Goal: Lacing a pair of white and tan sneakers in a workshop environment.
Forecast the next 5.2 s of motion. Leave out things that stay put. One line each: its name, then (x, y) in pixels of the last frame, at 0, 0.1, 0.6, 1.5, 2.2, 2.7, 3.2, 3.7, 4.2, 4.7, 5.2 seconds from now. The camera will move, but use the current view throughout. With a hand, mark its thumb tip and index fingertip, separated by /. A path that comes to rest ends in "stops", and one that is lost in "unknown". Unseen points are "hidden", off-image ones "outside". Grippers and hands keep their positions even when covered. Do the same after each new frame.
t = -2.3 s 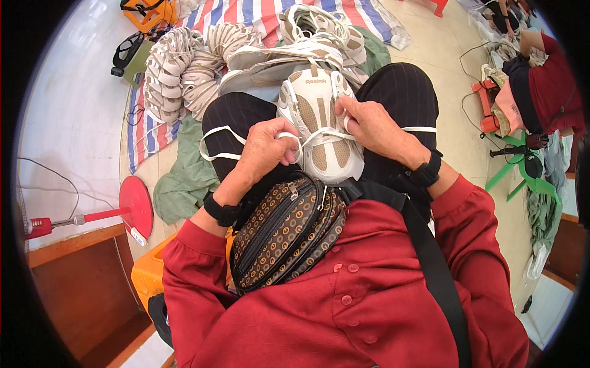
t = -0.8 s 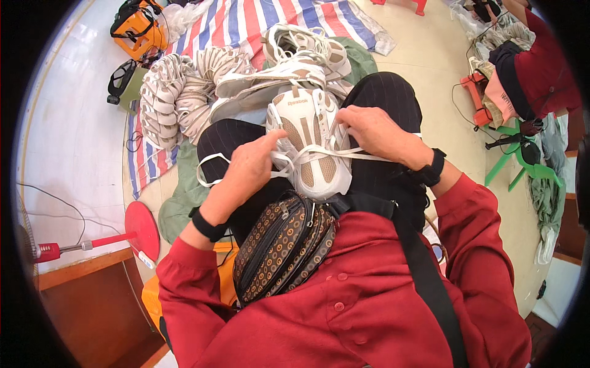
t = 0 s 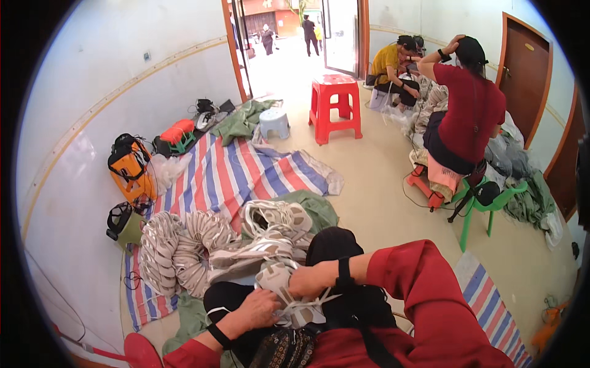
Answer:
white and tan sneaker: (287, 294) (288, 293) (288, 291) (287, 291) (286, 295) (298, 313) (298, 313) (298, 313) (289, 293) stops
white shoelace: (297, 305) (298, 306) (298, 303) (296, 302) (294, 304) (288, 316) (293, 308) (296, 299) stops
left hand: (278, 316)/(275, 309) (278, 319)/(278, 310) (279, 312)/(275, 308) (283, 307)/(277, 307) (279, 304)/(277, 305) outside/(357, 358) (307, 260)/(306, 252) (267, 289)/(267, 280) (271, 296)/(271, 293) stops
right hand: (307, 295)/(303, 292) (309, 295)/(304, 293) (305, 296)/(304, 293) (297, 292)/(299, 288) (273, 283)/(276, 289) (181, 302)/(193, 309) (258, 266)/(255, 266) (335, 306)/(328, 298) (336, 287)/(333, 283) (332, 285)/(322, 265) (468, 321)/(493, 209)

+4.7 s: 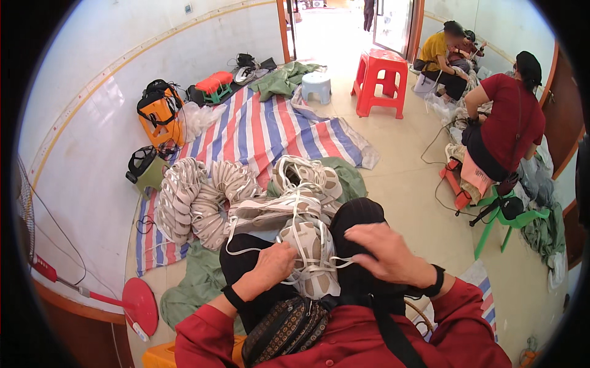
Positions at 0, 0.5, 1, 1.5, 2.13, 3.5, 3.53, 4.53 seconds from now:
left hand: (293, 259)/(291, 258) (291, 260)/(289, 258) (293, 260)/(290, 258) (293, 260)/(291, 259) (292, 254)/(288, 253) (220, 276)/(219, 275) (219, 276)/(218, 276) (174, 254)/(175, 248)
right hand: (360, 257)/(357, 233) (515, 307)/(551, 197) (521, 293)/(554, 187) (525, 296)/(559, 188) (340, 268)/(335, 262) (339, 239)/(336, 238) (339, 240)/(336, 240) (332, 254)/(335, 254)

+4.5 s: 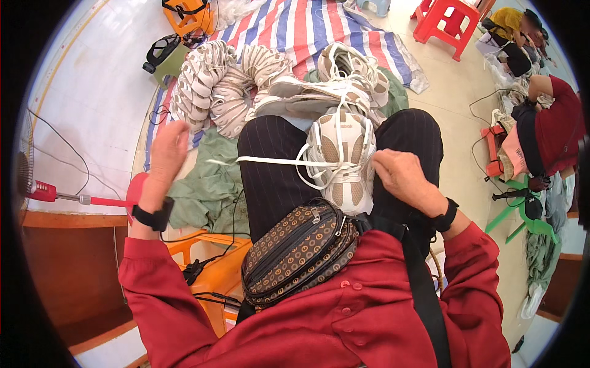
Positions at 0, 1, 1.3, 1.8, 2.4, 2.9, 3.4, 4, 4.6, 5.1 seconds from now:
white shoelace: (339, 167) (326, 157) (337, 167) (345, 167) (351, 165) (367, 163) (362, 165) (355, 162) (353, 162) (349, 162)
left hand: (184, 136)/(186, 128) (281, 144)/(280, 137) (322, 180)/(322, 169) (332, 176)/(333, 169) (328, 180)/(335, 169) (328, 182)/(335, 175) (321, 179)/(326, 175) (326, 168)/(333, 158) (337, 171)/(335, 162) (328, 166)/(329, 159)
right hand: (376, 164)/(378, 164) (356, 165)/(343, 156) (353, 154)/(344, 147) (362, 161)/(364, 159) (377, 170)/(382, 167) (439, 163)/(443, 162) (501, 157)/(501, 158) (529, 132)/(531, 135) (518, 96)/(520, 97) (390, 179)/(386, 173)

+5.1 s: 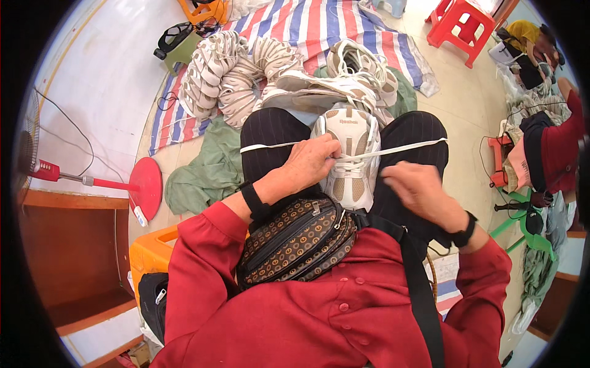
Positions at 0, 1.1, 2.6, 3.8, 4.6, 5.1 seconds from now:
left hand: (330, 161)/(333, 154) (332, 160)/(337, 154) (282, 151)/(280, 152) (171, 147)/(171, 149) (118, 149)/(119, 149) (115, 137)/(118, 136)
right hand: (392, 179)/(388, 173) (366, 162)/(367, 156) (393, 154)/(400, 157) (492, 176)/(492, 171) (517, 224)/(519, 220) (527, 234)/(528, 230)

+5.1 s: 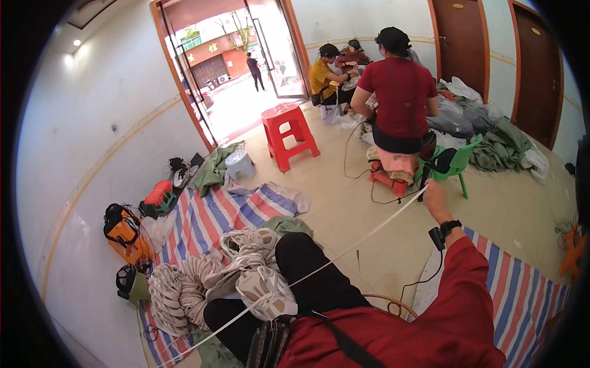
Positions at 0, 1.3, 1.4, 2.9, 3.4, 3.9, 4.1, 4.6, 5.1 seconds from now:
white shoelace: (267, 297) (269, 294) (271, 293) (271, 298) (271, 298) (264, 297) (276, 298) (280, 305) (281, 305)
left hand: (128, 356)/(129, 356) (243, 294)/(244, 291) (247, 294)/(248, 291) (255, 306)/(255, 304) (257, 302)/(255, 299) (244, 298)/(245, 292) (258, 303)/(256, 294) (263, 313)/(263, 313) (263, 315)/(264, 313)
right hand: (429, 187)/(427, 184) (283, 273)/(282, 273) (284, 272)/(283, 272) (280, 283)/(281, 280) (281, 282)/(281, 280) (271, 270)/(267, 269) (275, 282)/(271, 281) (288, 292)/(286, 291) (289, 290)/(285, 292)

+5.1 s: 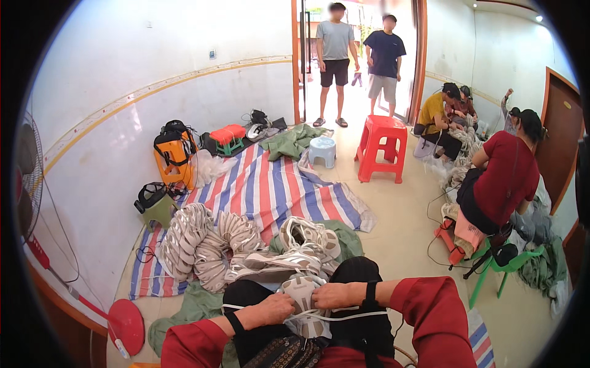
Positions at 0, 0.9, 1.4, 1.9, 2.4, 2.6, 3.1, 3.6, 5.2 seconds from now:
white shoelace: (309, 316) (308, 313) (303, 316) (268, 301) (304, 310) (307, 310) (310, 306) (310, 304) (303, 305)
left hand: (285, 316)/(286, 314) (291, 310)/(289, 310) (318, 337)/(316, 332) outside (321, 232)/(320, 228) (286, 284)/(286, 278) (285, 307)/(289, 303) (281, 306)/(283, 303) (285, 314)/(283, 310)
right hand: (325, 305)/(320, 304) (318, 304)/(319, 300) (299, 290)/(303, 294) (192, 283)/(195, 288) (343, 324)/(341, 318) (345, 325)/(347, 320) (351, 297)/(352, 298) (348, 282)/(344, 281) (311, 299)/(307, 292)

